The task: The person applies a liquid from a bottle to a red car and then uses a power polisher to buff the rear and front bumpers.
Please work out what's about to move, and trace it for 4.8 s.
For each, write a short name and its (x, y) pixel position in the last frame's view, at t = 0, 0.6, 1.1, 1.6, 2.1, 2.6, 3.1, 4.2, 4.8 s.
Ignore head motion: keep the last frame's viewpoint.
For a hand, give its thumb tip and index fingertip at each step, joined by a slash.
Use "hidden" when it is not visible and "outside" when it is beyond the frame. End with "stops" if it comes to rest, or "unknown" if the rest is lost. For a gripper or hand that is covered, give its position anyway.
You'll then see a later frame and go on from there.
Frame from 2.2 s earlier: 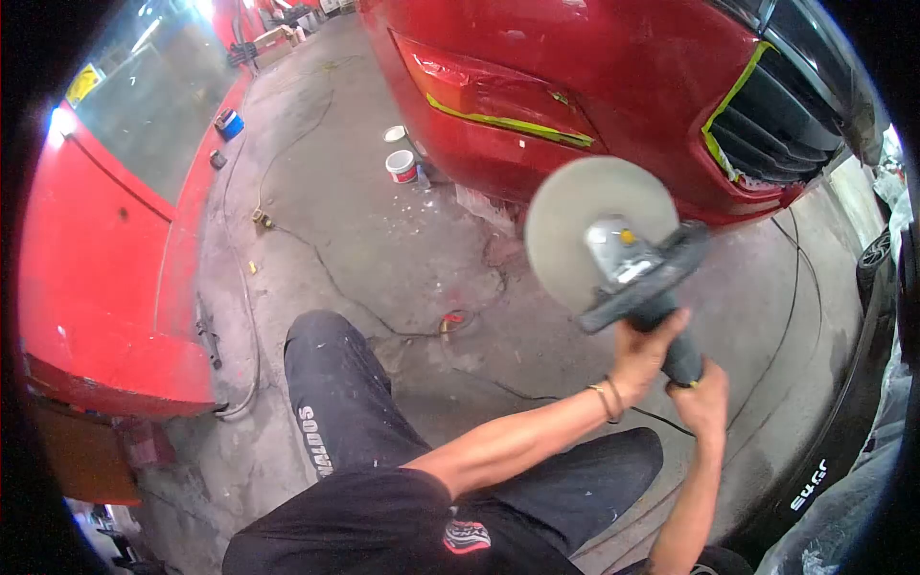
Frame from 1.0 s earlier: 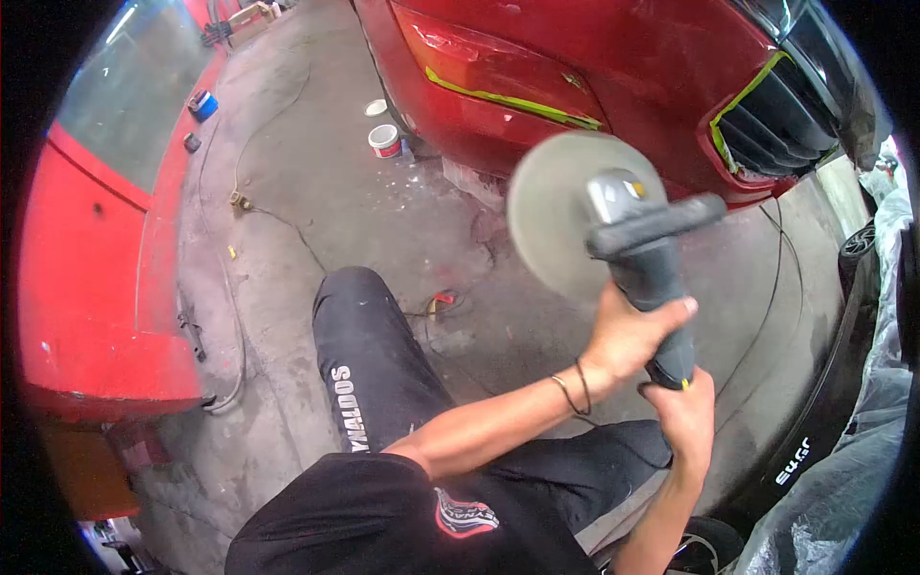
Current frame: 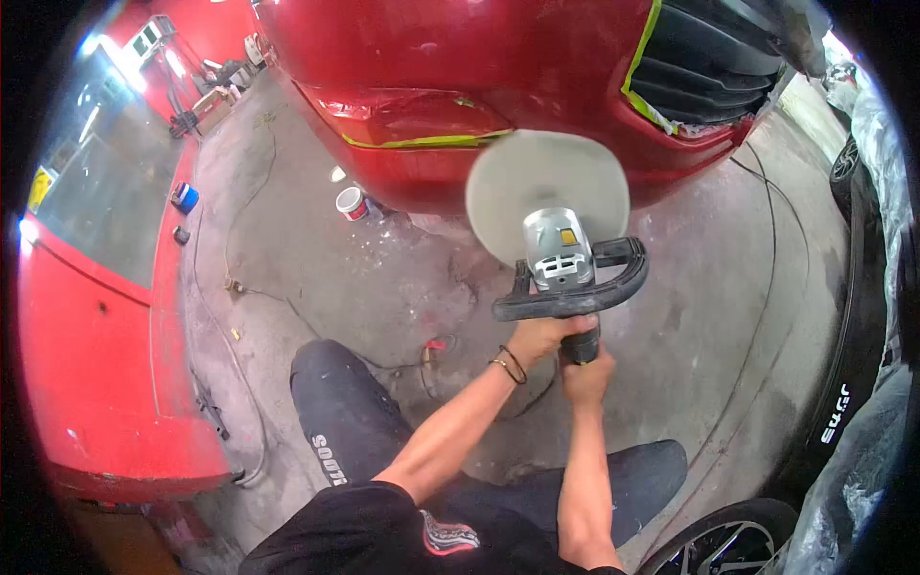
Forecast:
power polisher with white pad: (558, 252) (610, 228) (519, 191) (469, 134) (552, 66) (273, 76) (192, 112) (347, 125) (531, 181)
left hand: (585, 319)/(577, 289) (591, 312)/(578, 253) (459, 275)/(458, 213) (430, 241)/(433, 188) (494, 169)/(501, 105) (226, 170)/(256, 115) (186, 114)/(210, 100) (325, 227)/(345, 185) (477, 277)/(486, 205)
right hand: (558, 348)/(576, 334) (537, 308)/(547, 308) (441, 290)/(455, 282) (421, 267)/(448, 246) (476, 224)/(479, 210) (274, 194)/(294, 185) (211, 175)/(232, 161) (342, 267)/(357, 257) (433, 286)/(468, 276)

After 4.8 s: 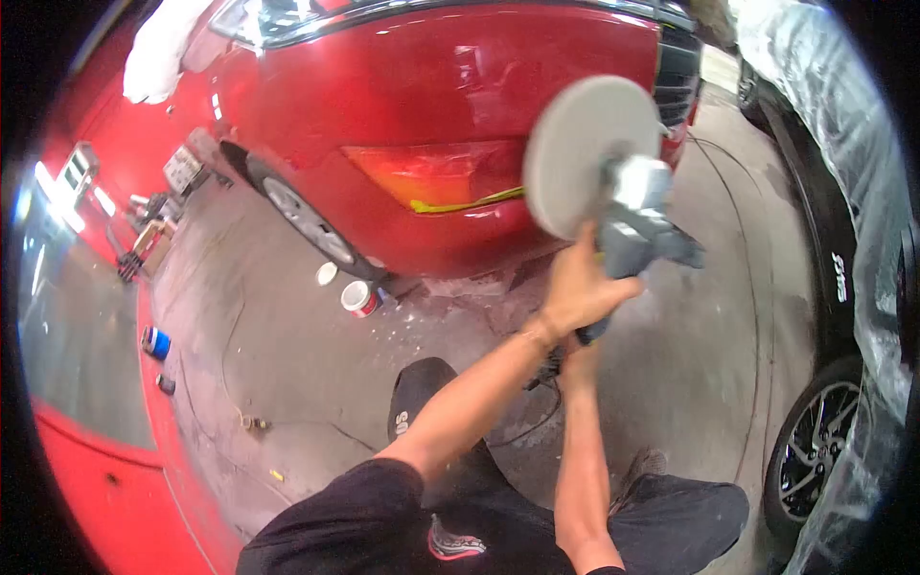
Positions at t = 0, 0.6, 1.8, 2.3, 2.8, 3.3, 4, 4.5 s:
power polisher with white pad: (625, 201) (572, 239) (376, 278) (357, 149) (209, 173) (188, 184) (170, 115) (208, 101)
left hand: (632, 284)/(600, 230) (585, 330)/(544, 272) (379, 318)/(415, 288) (346, 251)/(374, 190) (202, 183)/(245, 162) (181, 188)/(218, 168) (156, 110)/(209, 90) (197, 115)/(261, 100)
right hand: (558, 323)/(574, 304) (561, 376)/(583, 358) (459, 369)/(474, 350) (408, 316)/(434, 291) (265, 282)/(293, 254) (242, 300)/(274, 274) (206, 245)/(252, 228) (265, 260)/(311, 236)

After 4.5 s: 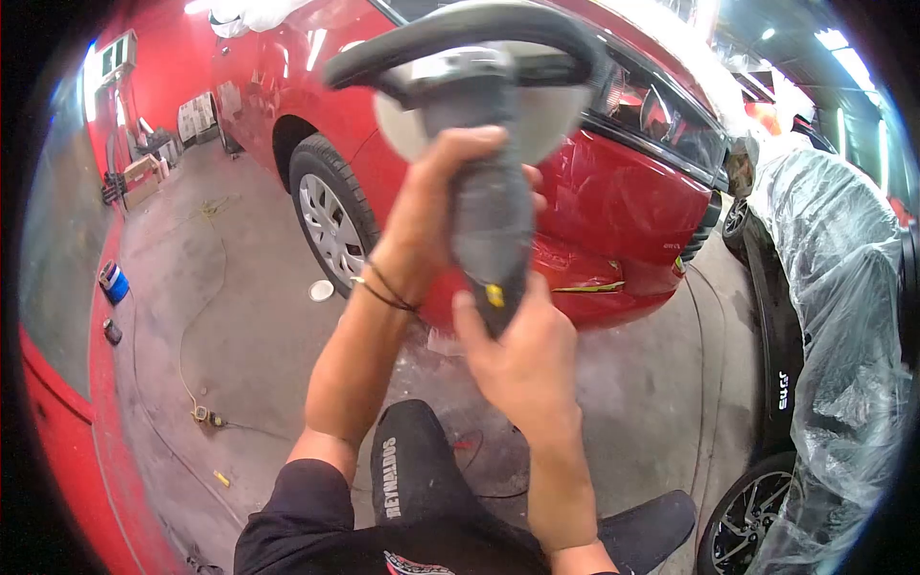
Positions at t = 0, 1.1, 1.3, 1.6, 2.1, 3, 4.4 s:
power polisher with white pad: (477, 115) (722, 225) (695, 240) (568, 262) (701, 274) (387, 157) (427, 311)
left hand: (485, 128)/(521, 156) (734, 277)/(700, 250) (708, 301)/(684, 266) (633, 337)/(618, 307) (706, 328)/(679, 305) (343, 215)/(370, 198) (415, 369)/(432, 372)
right hand: (465, 296)/(505, 291) (671, 328)/(669, 331) (640, 348)/(639, 350) (574, 394)/(593, 375) (636, 360)/(632, 354) (322, 271)/(343, 266) (389, 407)/(406, 406)

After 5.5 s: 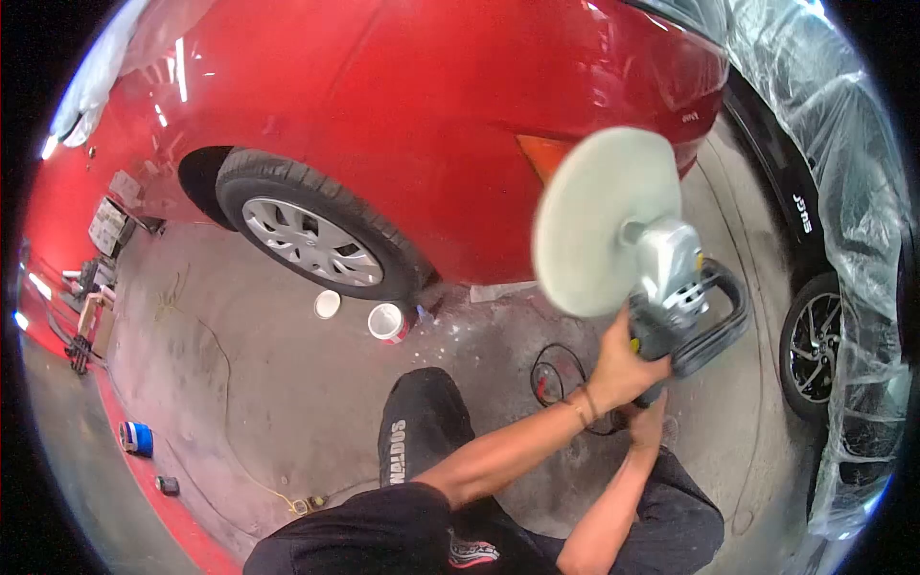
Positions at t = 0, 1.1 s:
power polisher with white pad: (654, 273) (535, 290)
left hand: (675, 352)/(654, 304) (498, 374)/(486, 311)
right hand: (616, 387)/(633, 376) (434, 385)/(452, 375)

